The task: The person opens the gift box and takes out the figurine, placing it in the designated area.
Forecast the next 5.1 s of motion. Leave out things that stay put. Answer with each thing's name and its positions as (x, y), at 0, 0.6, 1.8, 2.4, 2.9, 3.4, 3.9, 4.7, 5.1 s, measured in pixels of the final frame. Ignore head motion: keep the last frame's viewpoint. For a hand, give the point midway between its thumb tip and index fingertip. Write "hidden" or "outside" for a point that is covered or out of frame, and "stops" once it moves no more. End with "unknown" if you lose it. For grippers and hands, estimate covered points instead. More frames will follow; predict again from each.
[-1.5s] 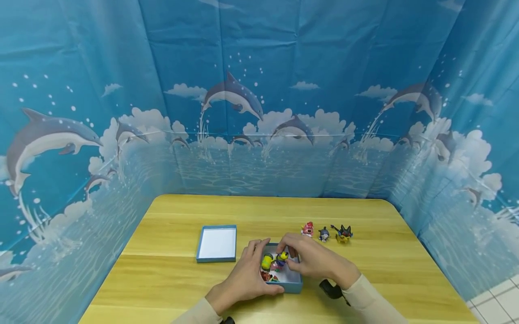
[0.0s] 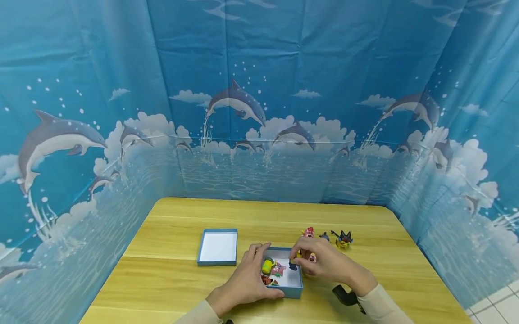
yellow and dark blue figurine: (294, 263) (298, 260) (309, 261) (315, 258) (322, 258) (327, 259) (329, 261) stops
right hand: (299, 260) (306, 257) (317, 257) (323, 257) (329, 258) (334, 258) (337, 260) (336, 263) (336, 264)

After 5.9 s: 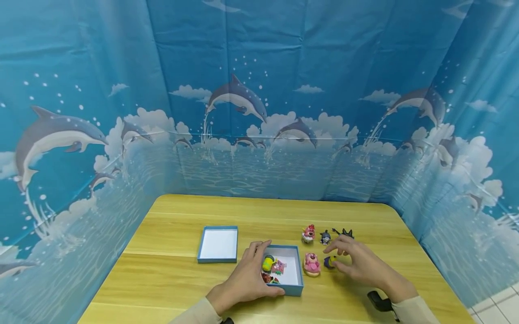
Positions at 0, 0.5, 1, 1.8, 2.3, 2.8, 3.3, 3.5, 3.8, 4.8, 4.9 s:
right hand: (336, 259) (329, 258) (320, 256) (302, 257) (292, 260) (283, 265) (276, 269) (275, 270) (276, 271) (279, 277) (279, 277)

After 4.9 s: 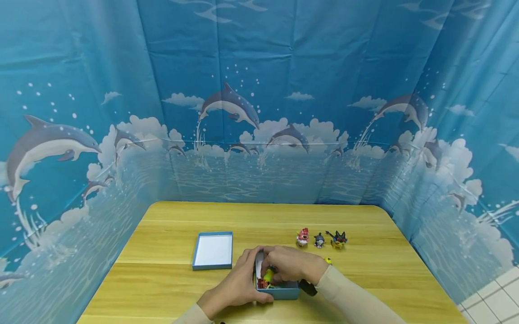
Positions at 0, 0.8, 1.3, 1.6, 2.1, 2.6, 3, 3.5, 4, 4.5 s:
yellow and green figurine: (268, 274) (268, 270) (266, 267) (266, 265) (269, 264) (273, 265) (277, 263) (282, 260) (286, 259) (292, 258)
right hand: (274, 281) (275, 272) (273, 268) (273, 267) (272, 265) (278, 267) (279, 268) (284, 263) (290, 257) (297, 257)

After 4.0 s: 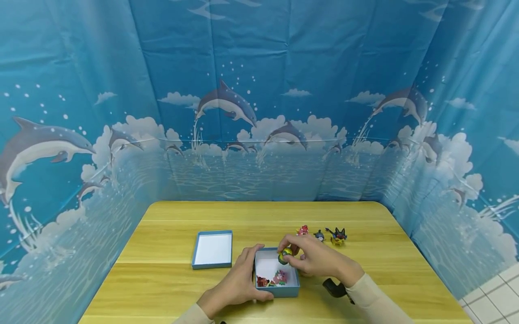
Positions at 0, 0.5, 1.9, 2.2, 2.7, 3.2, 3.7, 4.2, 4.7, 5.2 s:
yellow and green figurine: (285, 257) (291, 256) (313, 250) (319, 249) (327, 248) (337, 247) (341, 253) (346, 258) stops
right hand: (289, 255) (296, 255) (319, 249) (325, 248) (334, 247) (343, 245) (347, 252) (351, 258) stops

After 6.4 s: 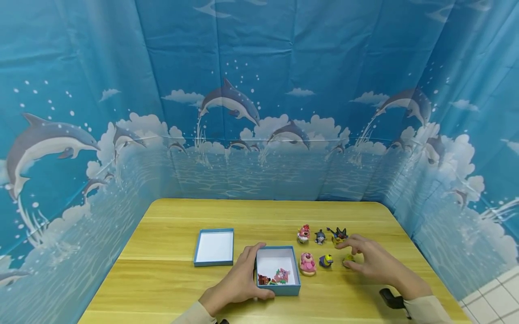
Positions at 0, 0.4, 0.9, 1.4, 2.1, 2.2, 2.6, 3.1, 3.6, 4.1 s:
right hand: (346, 258) (337, 256) (314, 256) (293, 257) (276, 268) (273, 270) (270, 276) (270, 280) (271, 280) (274, 275)

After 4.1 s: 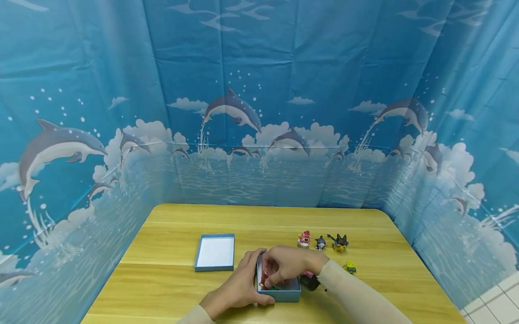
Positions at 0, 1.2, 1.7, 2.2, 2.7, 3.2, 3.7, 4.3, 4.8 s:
red figurine: (265, 280) (269, 266) (272, 267) (276, 267) (282, 265) (288, 264) (297, 266) (306, 268) (313, 274)
right hand: (275, 280) (274, 271) (277, 270) (280, 268) (285, 269) (291, 266) (301, 268) (310, 270) (318, 275)

